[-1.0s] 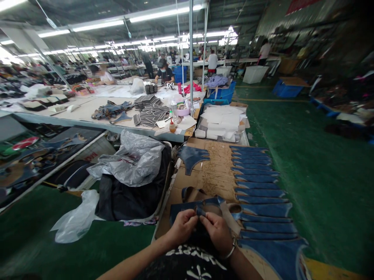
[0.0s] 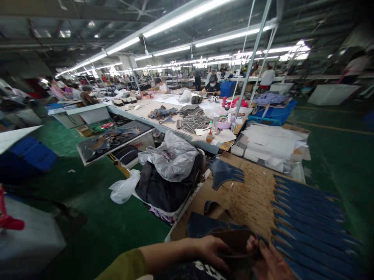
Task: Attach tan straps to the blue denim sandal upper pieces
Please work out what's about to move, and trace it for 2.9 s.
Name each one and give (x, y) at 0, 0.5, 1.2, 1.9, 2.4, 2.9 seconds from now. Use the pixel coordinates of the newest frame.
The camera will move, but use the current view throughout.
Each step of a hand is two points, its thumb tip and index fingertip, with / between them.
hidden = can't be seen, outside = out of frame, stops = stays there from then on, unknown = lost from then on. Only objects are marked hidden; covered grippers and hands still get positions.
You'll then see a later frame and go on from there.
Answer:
blue denim sandal upper with tan lining: (234, 247) (236, 237) (225, 233) (222, 233) (224, 236) (226, 240)
left hand: (229, 278)/(235, 260) (215, 233)/(215, 235) (228, 220)/(231, 224) (225, 227)/(227, 228) (226, 230)/(228, 230) (231, 237)/(226, 237)

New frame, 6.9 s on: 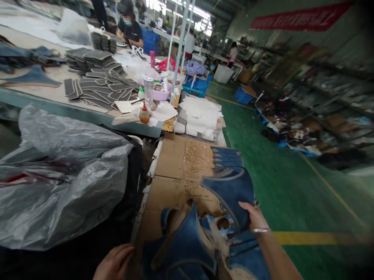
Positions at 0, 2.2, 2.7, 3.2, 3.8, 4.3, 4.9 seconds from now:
blue denim sandal upper with tan lining: (233, 191) hidden hidden hidden outside stops

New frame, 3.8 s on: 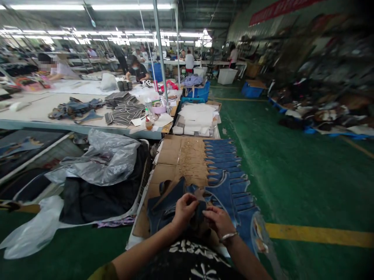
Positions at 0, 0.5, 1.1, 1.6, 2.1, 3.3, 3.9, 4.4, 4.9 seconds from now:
blue denim sandal upper with tan lining: (199, 216) (206, 210) (206, 211) (205, 216) (206, 218) (210, 224) (218, 223) (218, 211) (218, 209)
left hand: (198, 201)/(197, 202) (203, 213)/(202, 203) (206, 211)/(204, 212) (205, 212)/(203, 213) (207, 213)/(206, 215) (212, 218)/(207, 214) (216, 229)/(214, 233) (193, 189)/(207, 199) (210, 229)/(213, 222)
right hand: (204, 210)/(206, 211) (213, 203)/(214, 205) (210, 207)/(209, 208) (208, 212)/(211, 202) (212, 211)/(213, 197) (214, 218)/(207, 228) (227, 201)/(221, 202) (229, 200)/(216, 198) (230, 195)/(221, 192)

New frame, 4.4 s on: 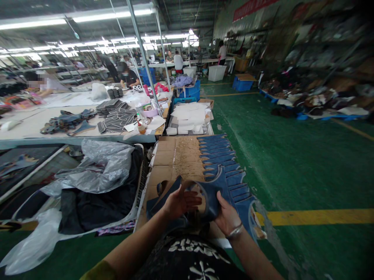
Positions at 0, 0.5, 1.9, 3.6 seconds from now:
blue denim sandal upper with tan lining: (207, 202) (207, 201) (198, 207) (187, 207)
left hand: (182, 185)/(197, 193) (200, 220)/(204, 214) (196, 210)/(196, 207) (189, 206)/(186, 211)

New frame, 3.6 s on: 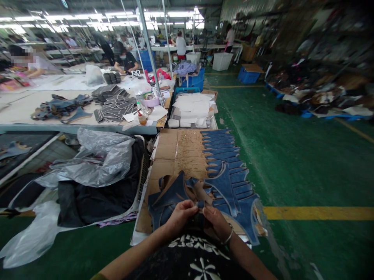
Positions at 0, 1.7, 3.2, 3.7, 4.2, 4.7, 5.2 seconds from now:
blue denim sandal upper with tan lining: (199, 212) (184, 203) (173, 193) stops
blue denim sandal upper with tan lining: (223, 183) (225, 189) (217, 192) (206, 198) (209, 192) (218, 196) (219, 198)
blue denim sandal upper piece: hidden hidden hidden (211, 199) (225, 183) stops
left hand: (198, 208)/(194, 213) (178, 196)/(171, 192) (220, 199)/(221, 192) (195, 175)/(199, 177) (207, 186)/(209, 184) (220, 198)/(221, 194) (220, 199)/(218, 197)
right hand: (202, 208)/(200, 218) (234, 206)/(235, 204) (224, 183)/(223, 185) (226, 202)/(218, 199) (232, 211)/(220, 204) (220, 191)/(217, 188) (222, 199)/(218, 191)

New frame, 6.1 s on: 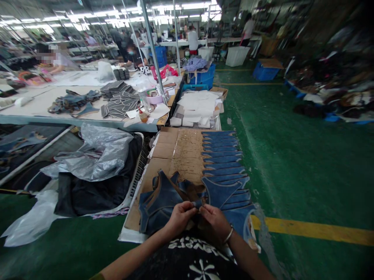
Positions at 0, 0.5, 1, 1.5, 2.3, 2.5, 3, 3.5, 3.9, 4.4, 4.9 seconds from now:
blue denim sandal upper with tan lining: (197, 210) (195, 211) (196, 213) (194, 208) (214, 198) (218, 199) (200, 214) (193, 212) (192, 212) (188, 215) (186, 214)
left hand: (198, 209)/(194, 212) (194, 208)/(191, 212) (195, 218)/(194, 221) (195, 204)/(194, 209) (208, 214)/(212, 204) (209, 217)/(213, 216) (198, 208)/(201, 209) (194, 212)/(197, 212) (194, 216)/(197, 213) (189, 214)/(186, 218) (185, 213)/(181, 217)
right hand: (200, 207)/(200, 216) (198, 208)/(198, 217) (199, 204)/(201, 212) (204, 196)/(194, 199) (224, 190)/(215, 191) (229, 185)/(219, 186) (204, 207)/(203, 213) (195, 214)/(194, 206) (197, 210)/(196, 199) (191, 213)/(193, 205) (184, 214)/(184, 221)

